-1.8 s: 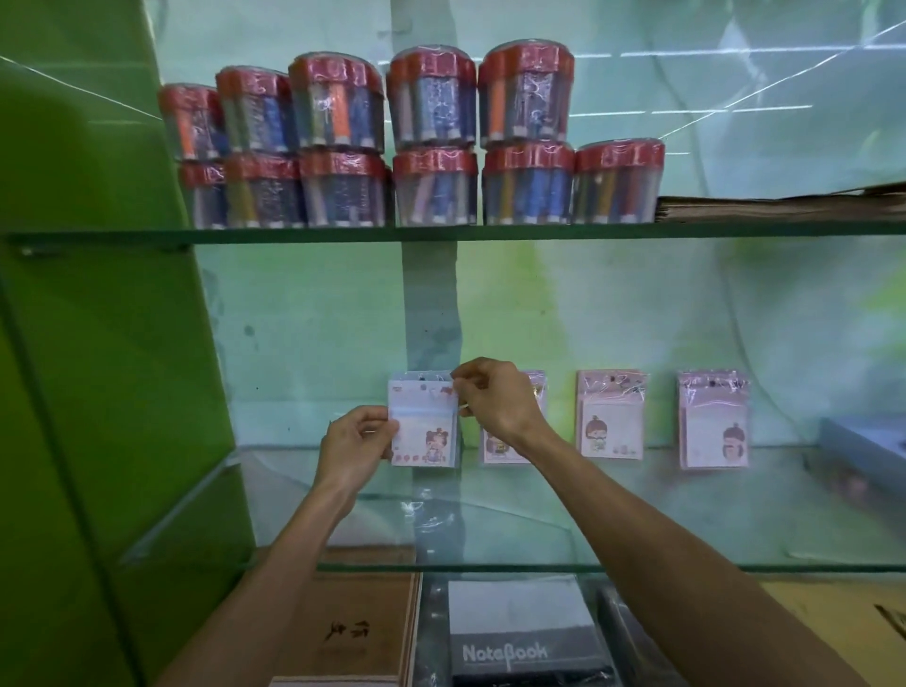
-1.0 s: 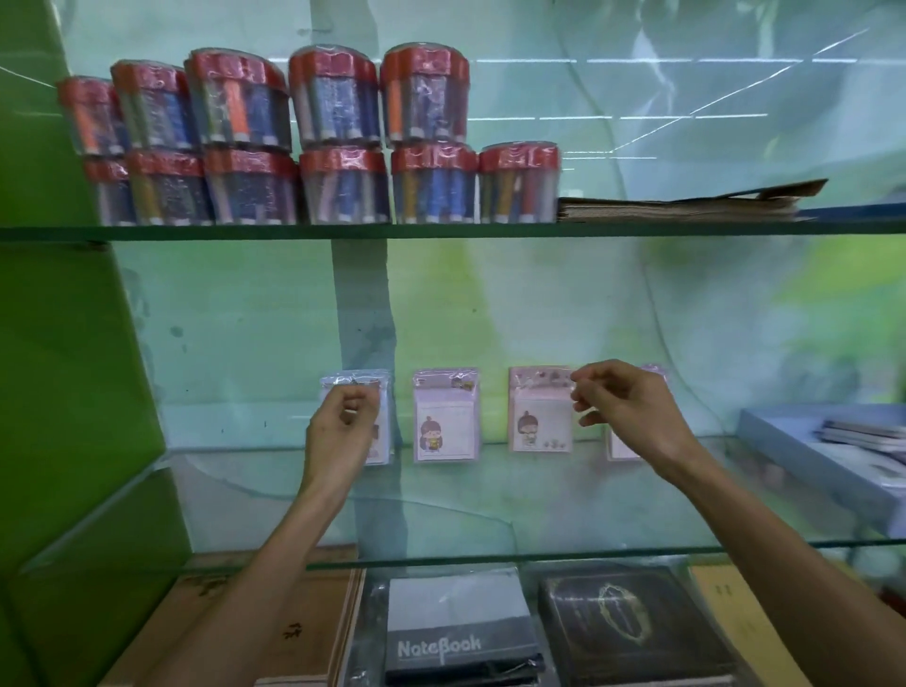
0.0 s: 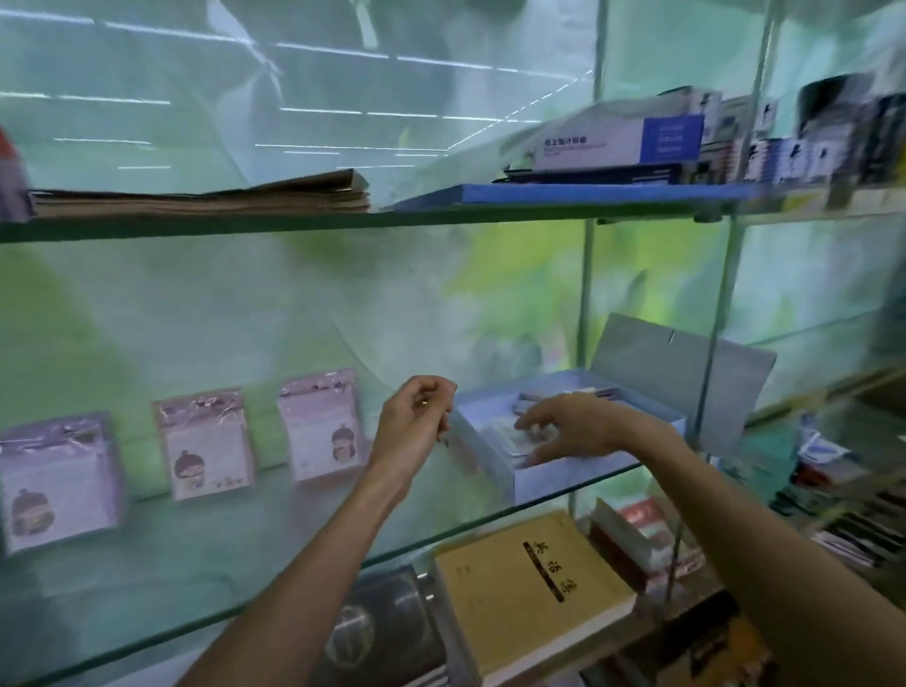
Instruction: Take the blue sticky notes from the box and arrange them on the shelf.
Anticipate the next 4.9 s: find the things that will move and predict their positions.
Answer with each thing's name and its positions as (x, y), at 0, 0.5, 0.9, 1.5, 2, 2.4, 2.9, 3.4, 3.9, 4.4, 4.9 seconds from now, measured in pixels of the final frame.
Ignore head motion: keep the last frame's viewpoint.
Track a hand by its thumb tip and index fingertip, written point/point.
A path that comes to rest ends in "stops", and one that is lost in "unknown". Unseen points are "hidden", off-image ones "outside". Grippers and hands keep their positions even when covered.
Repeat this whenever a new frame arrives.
blue sticky note pack: (555, 399) (521, 404) (460, 397) (407, 373) (300, 425) (94, 476) outside outside outside stops
pink sticky note pack: hidden hidden hidden (572, 394) (572, 394) (572, 394) (572, 394) (572, 394) (572, 394) (551, 393) (526, 392)
left hand: (449, 386)/(453, 393) (458, 382)/(465, 390) (440, 368)/(463, 390) (381, 383)/(381, 366) (262, 373)/(262, 371) (32, 418)/(41, 414) outside outside (188, 429)/(189, 430) (408, 413)/(414, 417) (444, 405)/(452, 411)
right hand: (527, 456)/(517, 420) (529, 387)/(532, 400) (503, 382)/(481, 380) (458, 381)/(455, 372) (333, 450)/(333, 445) (155, 499)/(154, 493) outside/(14, 569) (29, 537)/(57, 551) (314, 434)/(323, 451) (522, 398)/(536, 368) (531, 369)/(524, 367)

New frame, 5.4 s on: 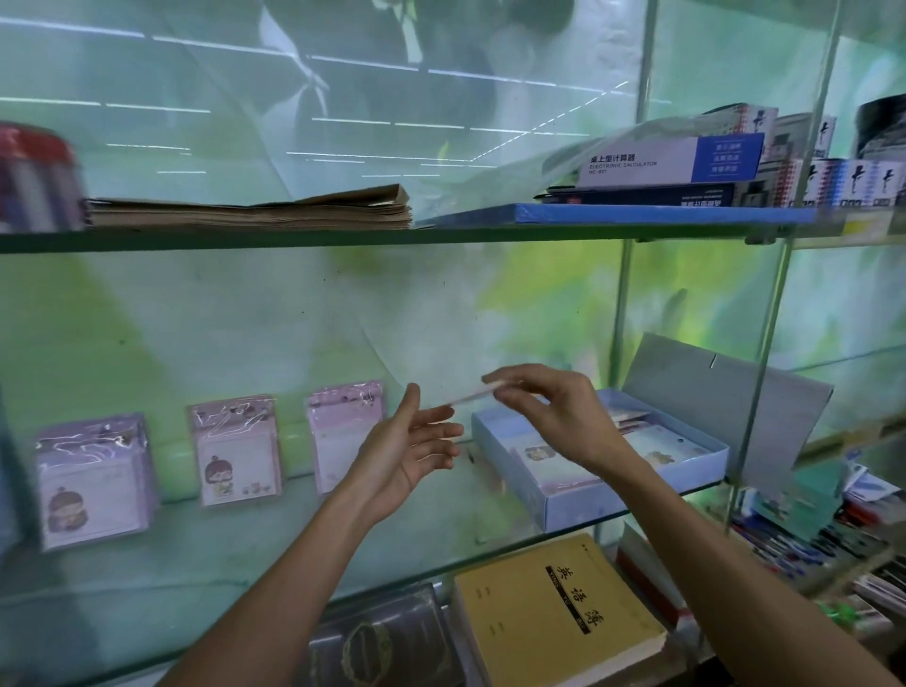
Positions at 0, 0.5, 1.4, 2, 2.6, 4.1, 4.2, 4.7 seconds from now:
pink sticky note pack: (474, 395) (403, 394) (240, 452) (226, 451) stops
pink sticky note pack: hidden hidden (541, 426) (541, 426) (569, 418) (463, 393) (441, 401) (245, 447)
left hand: (426, 389)/(454, 417) (374, 411)/(369, 402) (149, 488)/(148, 477) (228, 466)/(236, 459) (462, 418)/(469, 414) (437, 399)/(433, 380) (417, 405)/(411, 388) (154, 440)/(170, 441)
right hand: (500, 389)/(488, 383) (496, 392)/(465, 387) (235, 400)/(222, 405) (322, 384)/(314, 384) (580, 444)/(576, 409) (507, 346)/(499, 332) (470, 355)/(458, 349) (265, 393)/(257, 394)

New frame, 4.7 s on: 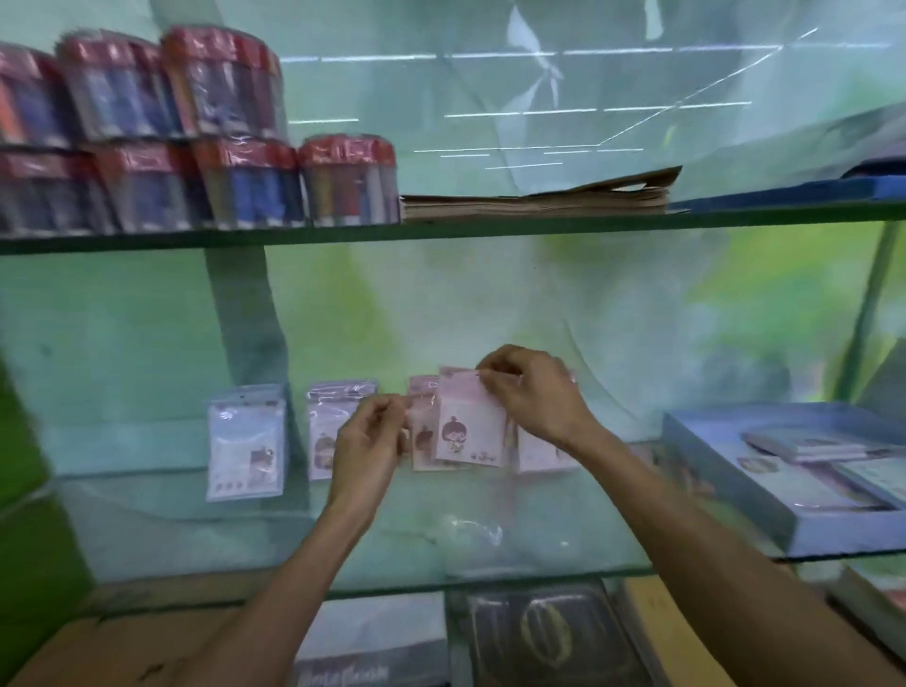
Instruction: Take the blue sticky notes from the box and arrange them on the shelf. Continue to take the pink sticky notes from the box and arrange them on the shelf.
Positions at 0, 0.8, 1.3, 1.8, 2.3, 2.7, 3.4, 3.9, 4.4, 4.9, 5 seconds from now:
pink sticky note pack: (473, 418) (441, 424) stops
pink sticky note pack: (800, 442) (800, 442) (800, 442) (815, 440) (766, 398) (670, 394) (517, 402) (546, 420) stops
left hand: (399, 403)/(411, 406) (448, 410)/(461, 421) (708, 443)/(719, 445) (740, 429)/(743, 414) (717, 383)/(721, 384) (631, 398)/(637, 387) (473, 414)/(476, 402) (516, 437)/(512, 435) (531, 418)/(527, 408) (714, 407)/(723, 404) (734, 406)/(742, 402)
right hand: (487, 371)/(477, 372) (540, 378)/(536, 376) (816, 454)/(779, 404) (808, 413)/(792, 411) (793, 364)/(776, 362) (695, 365)/(675, 385) (537, 360)/(534, 356) (560, 376)/(556, 374) (599, 376)/(593, 370) (824, 465)/(792, 425) (833, 473)/(796, 437)

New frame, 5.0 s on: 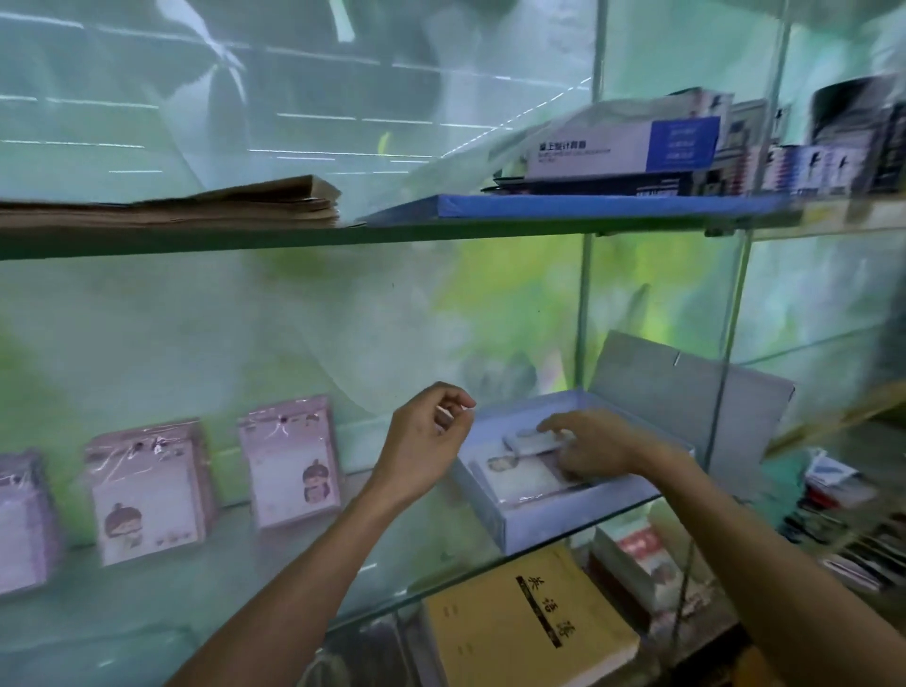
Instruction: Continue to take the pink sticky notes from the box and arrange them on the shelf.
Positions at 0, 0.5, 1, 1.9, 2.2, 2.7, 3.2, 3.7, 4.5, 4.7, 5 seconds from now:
pinkish-purple sticky note pack: (535, 441) (516, 410) (442, 398) (218, 448) (108, 489) outside outside stops
pinkish-purple sticky note pack: (521, 475) (521, 475) (521, 475) (521, 475) (521, 475) (521, 475) (521, 475) (521, 475) (521, 464) (512, 452) (501, 436)
left hand: (467, 415)/(472, 410) (486, 409)/(481, 386) (394, 407)/(398, 397) (142, 480)/(152, 472) (22, 533)/(26, 530) outside outside (246, 459)/(263, 458) (437, 422)/(442, 417) (459, 422)/(452, 410) (463, 419)/(466, 412)
right hand: (561, 459)/(540, 428) (536, 393)/(523, 393) (482, 365)/(470, 390) (234, 397)/(223, 386) (105, 434)/(100, 429) outside (13, 450)/(8, 445) (360, 432)/(354, 435) (500, 480)/(492, 424) (494, 434)/(489, 411) (487, 411)/(480, 378)

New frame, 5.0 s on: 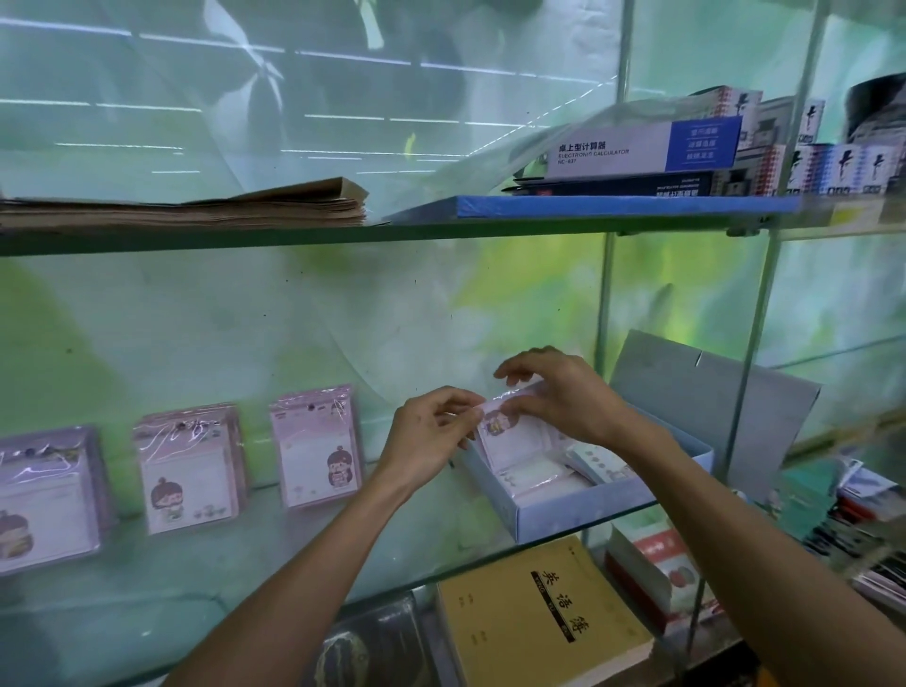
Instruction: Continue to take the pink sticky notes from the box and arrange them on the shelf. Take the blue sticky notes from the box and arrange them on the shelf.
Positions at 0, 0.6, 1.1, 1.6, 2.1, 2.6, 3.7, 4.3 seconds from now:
pinkish-purple sticky note pack: (515, 429) (440, 395) (284, 431) (80, 479) (24, 508) (40, 502) stops
blue sticky note pack: (648, 441) (648, 441) (648, 441) (648, 441) (648, 441) (648, 441) (610, 454) (541, 389)
left hand: (478, 412)/(482, 406) (386, 416)/(389, 408) (254, 449)/(262, 442) (22, 511)/(16, 492) outside (64, 532)/(80, 522) (494, 408)/(505, 401) (467, 392)/(469, 391)
right hand: (502, 405)/(496, 373) (492, 365)/(474, 363) (300, 375)/(291, 383) (85, 420)/(82, 432) (11, 453)/(13, 461) (136, 439)/(138, 433) (567, 468)/(578, 418) (569, 353)/(554, 367)

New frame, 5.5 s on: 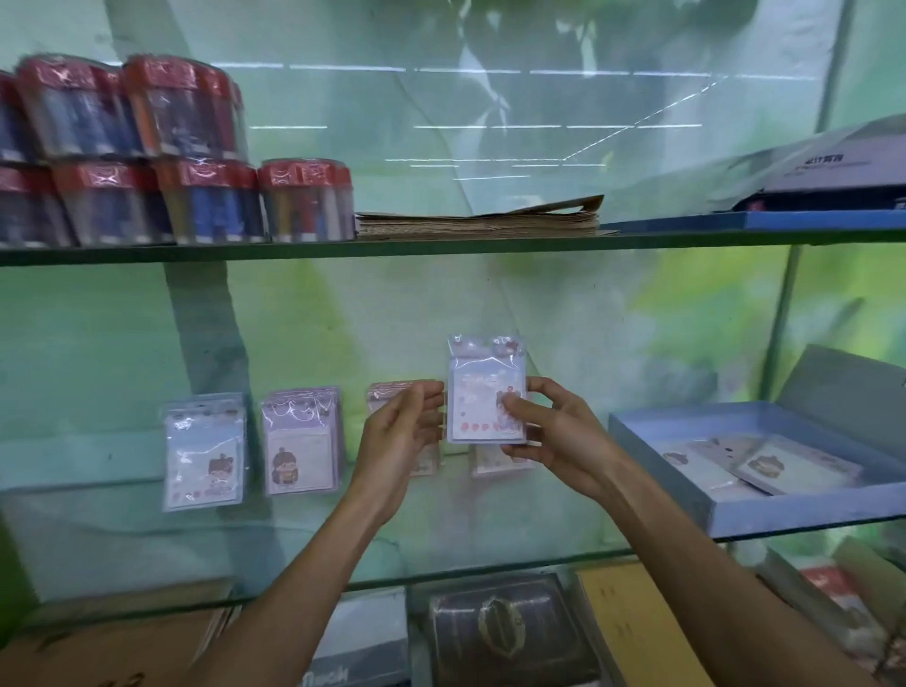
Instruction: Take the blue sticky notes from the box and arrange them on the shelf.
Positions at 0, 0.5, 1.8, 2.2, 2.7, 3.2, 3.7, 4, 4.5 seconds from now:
blue sticky note pack: (486, 390) (436, 404) (208, 454) stops
pinkish-purple sticky note pack: (793, 466) (793, 466) (793, 466) (793, 466) (793, 466) (793, 466) (797, 445) (724, 410) (640, 391)
left hand: (420, 387)/(446, 388) (408, 419)/(408, 403) (145, 482)/(152, 478) (189, 461)/(200, 463) (442, 426)/(448, 430) (625, 410)/(634, 413) (657, 410)/(666, 414) (651, 398)/(666, 420) (605, 406)/(601, 397)
right hand: (502, 402)/(505, 393) (462, 388)/(463, 391) (198, 404)/(200, 405) (248, 385)/(246, 389) (523, 398)/(516, 407) (723, 459)/(736, 427) (769, 416)/(790, 440) (711, 420)/(700, 395) (687, 390)/(687, 357)

